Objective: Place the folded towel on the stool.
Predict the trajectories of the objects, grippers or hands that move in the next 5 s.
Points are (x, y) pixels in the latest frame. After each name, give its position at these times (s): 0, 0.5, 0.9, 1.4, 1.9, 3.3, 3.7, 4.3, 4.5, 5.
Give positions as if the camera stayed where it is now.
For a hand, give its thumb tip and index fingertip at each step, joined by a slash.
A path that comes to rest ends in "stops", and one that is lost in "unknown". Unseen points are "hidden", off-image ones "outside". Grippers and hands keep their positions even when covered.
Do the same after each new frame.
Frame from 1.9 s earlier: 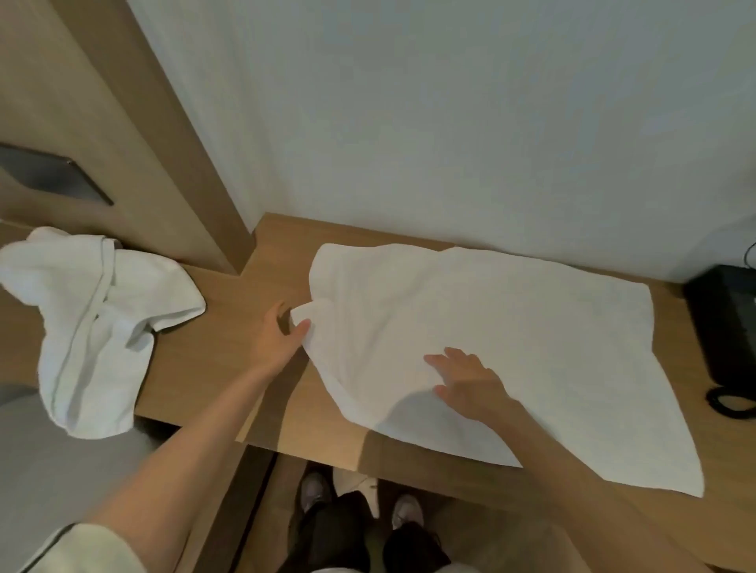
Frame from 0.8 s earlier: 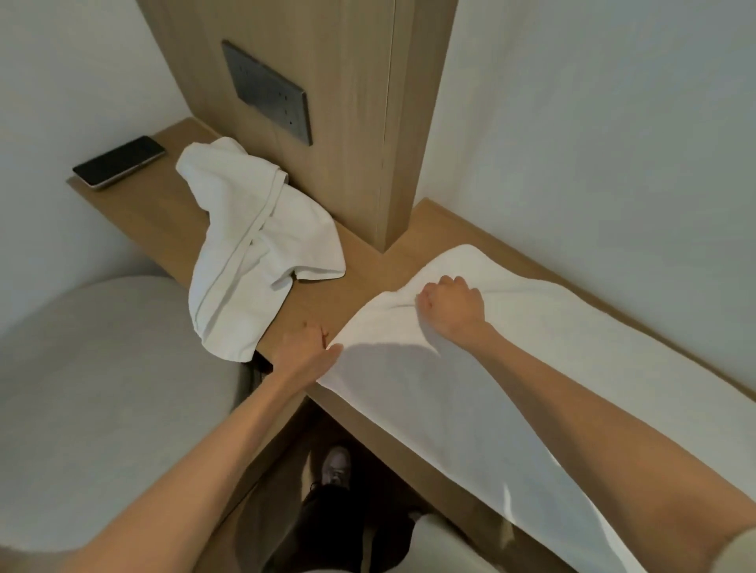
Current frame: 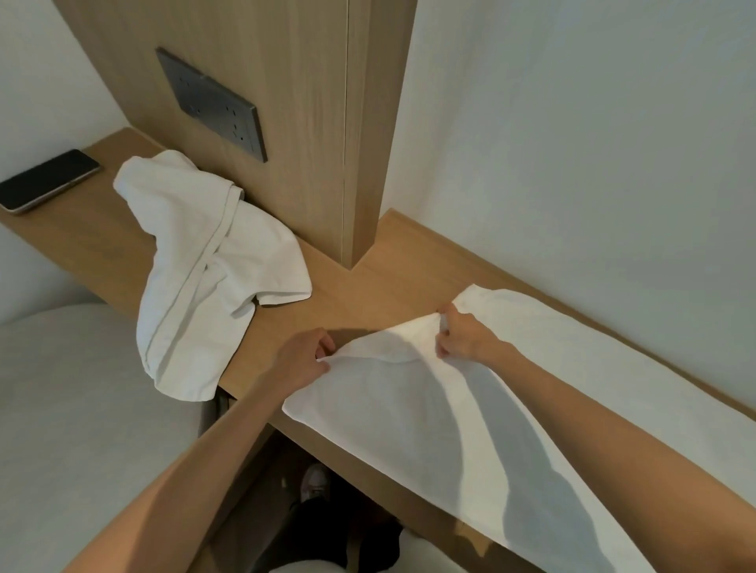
white hand towel: (555, 443) (536, 420) (507, 405) stops
left hand: (329, 360)/(332, 348) (307, 322)/(310, 321) (377, 322)/(385, 295) (364, 337)/(370, 304) (355, 337)/(355, 299) (537, 381)/(546, 347) (610, 401)/(618, 373) (651, 452)/(658, 418) (652, 476)/(656, 441) (678, 533)/(683, 492)
right hand: (439, 335)/(440, 312) (426, 237)/(419, 229) (413, 299)/(423, 272) (377, 258)/(404, 238) (394, 251)/(401, 227) (663, 453)/(689, 428) (694, 431)/(704, 409) (687, 464)/(714, 440) (704, 514)/(721, 483) outside

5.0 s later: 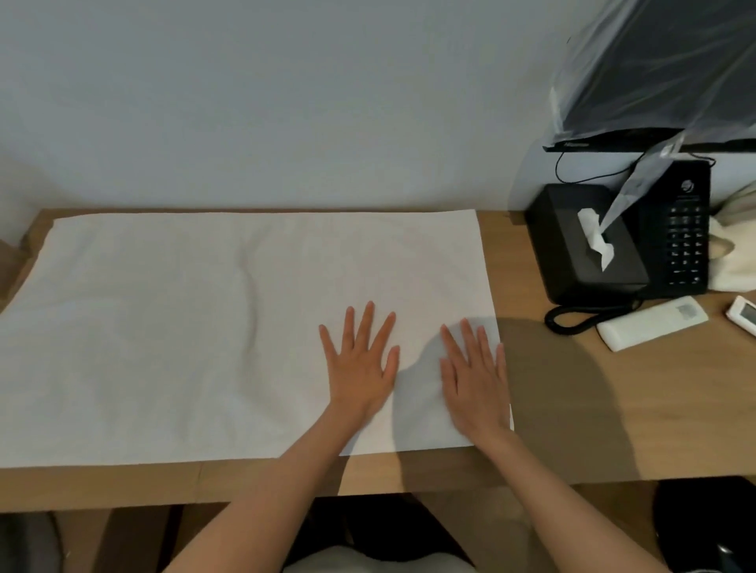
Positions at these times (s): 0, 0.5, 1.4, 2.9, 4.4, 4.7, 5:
white hand towel: (242, 331) (249, 331) (192, 336) (127, 336) (39, 244) (34, 232) (19, 242)
left hand: (393, 345)/(388, 310) (401, 372)/(403, 334) (94, 393)/(83, 360) outside outside outside outside
right hand: (446, 358)/(452, 323) (486, 390)/(506, 382) (171, 284)/(183, 280) outside outside outside outside

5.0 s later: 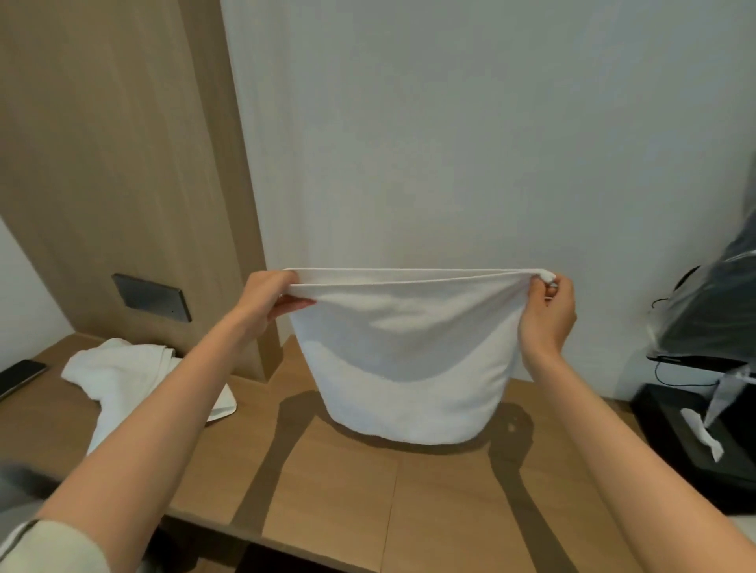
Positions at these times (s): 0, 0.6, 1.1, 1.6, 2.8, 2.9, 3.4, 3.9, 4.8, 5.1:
white hand towel: (413, 354) (374, 465) outside (420, 560) (436, 466) (440, 460) stops
left hand: (297, 283)/(302, 283) (247, 390)/(244, 347) (194, 431)/(211, 453) (314, 417)/(318, 435) (372, 364)/(369, 358) (389, 370)/(388, 355) (406, 382)/(392, 365) (434, 418)/(428, 395) (415, 458)/(409, 431) (385, 457)/(376, 429)
right hand: (541, 278)/(539, 278) (545, 357)/(542, 345) (635, 565)/(621, 543) (570, 479)/(567, 479) (508, 388)/(519, 376) (488, 391)/(494, 371) (473, 395)/(480, 377) (462, 425)/(467, 403) (471, 469)/(472, 440) (499, 477)/(503, 450)

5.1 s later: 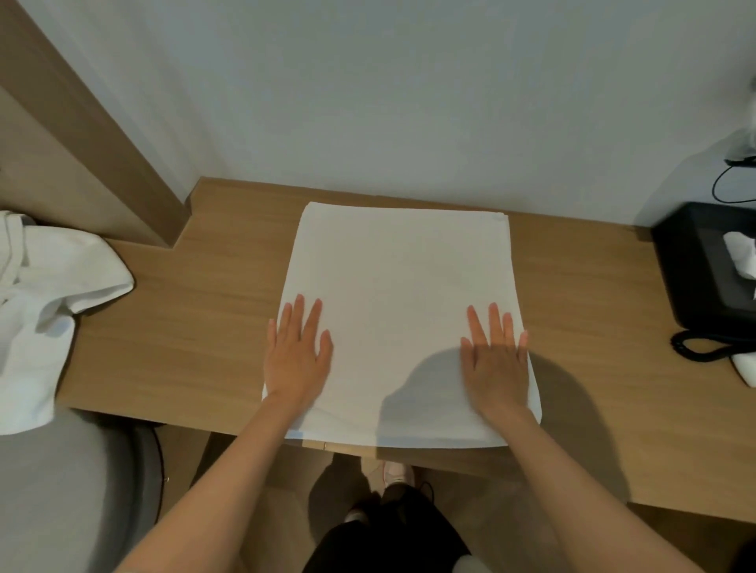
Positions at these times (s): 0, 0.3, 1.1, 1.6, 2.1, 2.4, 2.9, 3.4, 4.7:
white hand towel: (404, 321) (404, 321) (404, 321) (399, 324) (400, 324) (393, 329) (395, 327) (379, 426) (389, 306)
left hand: (323, 330)/(312, 297) (364, 372)/(354, 334) (284, 343)/(272, 313) (287, 301)/(282, 295) (284, 301)/(281, 315) (251, 275)/(247, 268) (132, 245)/(145, 238) (214, 321)/(222, 320) (287, 264)/(282, 268)
right hand: (469, 338)/(477, 306) (415, 379)/(432, 342) (489, 354)/(504, 326) (508, 323)/(524, 306) (508, 314)/(505, 327) (530, 290)/(529, 293) (667, 311)/(659, 302) (555, 391)/(551, 385) (495, 277)/(496, 292)

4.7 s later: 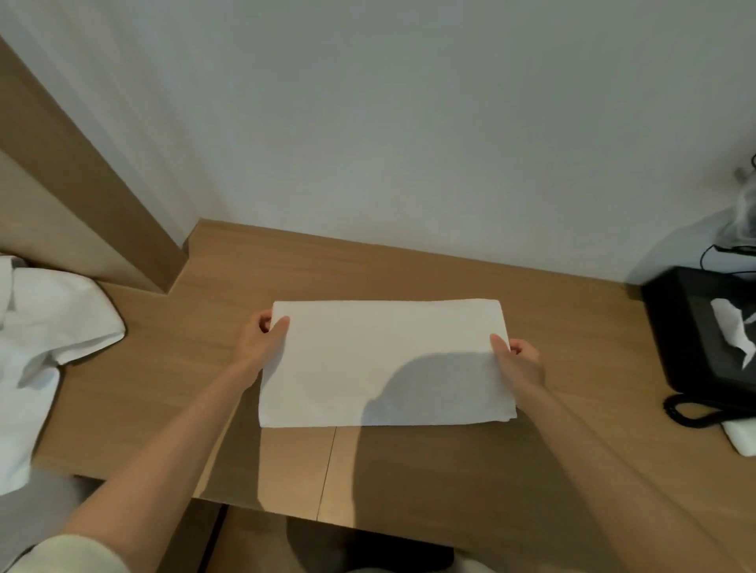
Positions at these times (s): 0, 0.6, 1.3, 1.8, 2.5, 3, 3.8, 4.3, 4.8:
white hand towel: (387, 362) (392, 369) (389, 362) (387, 360) (373, 351) (364, 462) (375, 375) stops
left hand: (286, 317)/(280, 319) (275, 389)/(269, 397) (280, 398)/(271, 408) (286, 403)/(278, 408) (181, 303)/(193, 324) (215, 384)/(200, 394) (371, 369)/(371, 333) (319, 328)/(322, 315) (315, 317)/(304, 316)
right hand: (494, 336)/(494, 351) (511, 376)/(506, 380) (509, 366)/(511, 372) (498, 376)/(504, 384) (553, 328)/(567, 341) (517, 420)/(525, 425) (398, 366)/(404, 332) (449, 340)/(449, 333) (452, 323)/(458, 321)

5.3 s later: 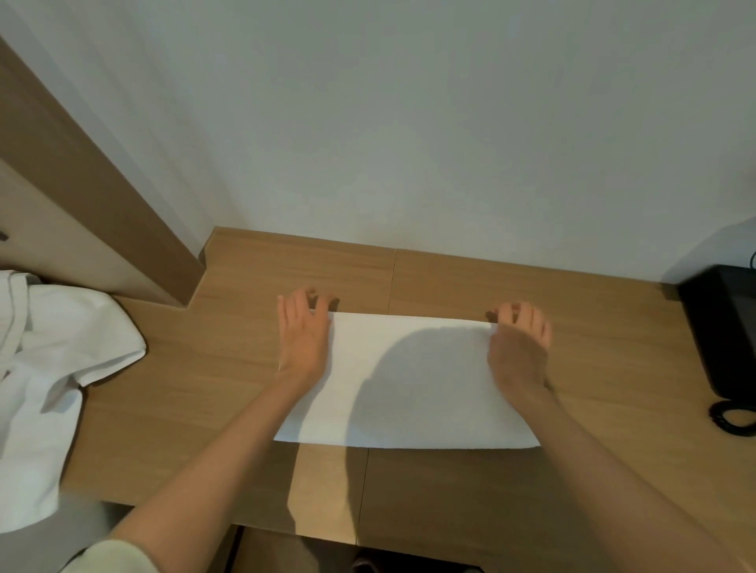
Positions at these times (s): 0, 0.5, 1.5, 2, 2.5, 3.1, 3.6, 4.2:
white hand towel: (408, 380) (408, 380) (408, 380) (407, 381) (403, 390) (362, 489) outside outside
left hand: (319, 321)/(327, 295) (354, 355)/(346, 321) (352, 359)/(355, 328) (300, 380)/(287, 353) (301, 381)/(303, 358) (206, 512)/(205, 471) outside unknown
right hand: (509, 336)/(500, 319) (451, 363)/(458, 328) (473, 395)/(459, 373) (495, 372)/(507, 348) (499, 377)/(499, 355) (487, 458)/(488, 425) outside outside

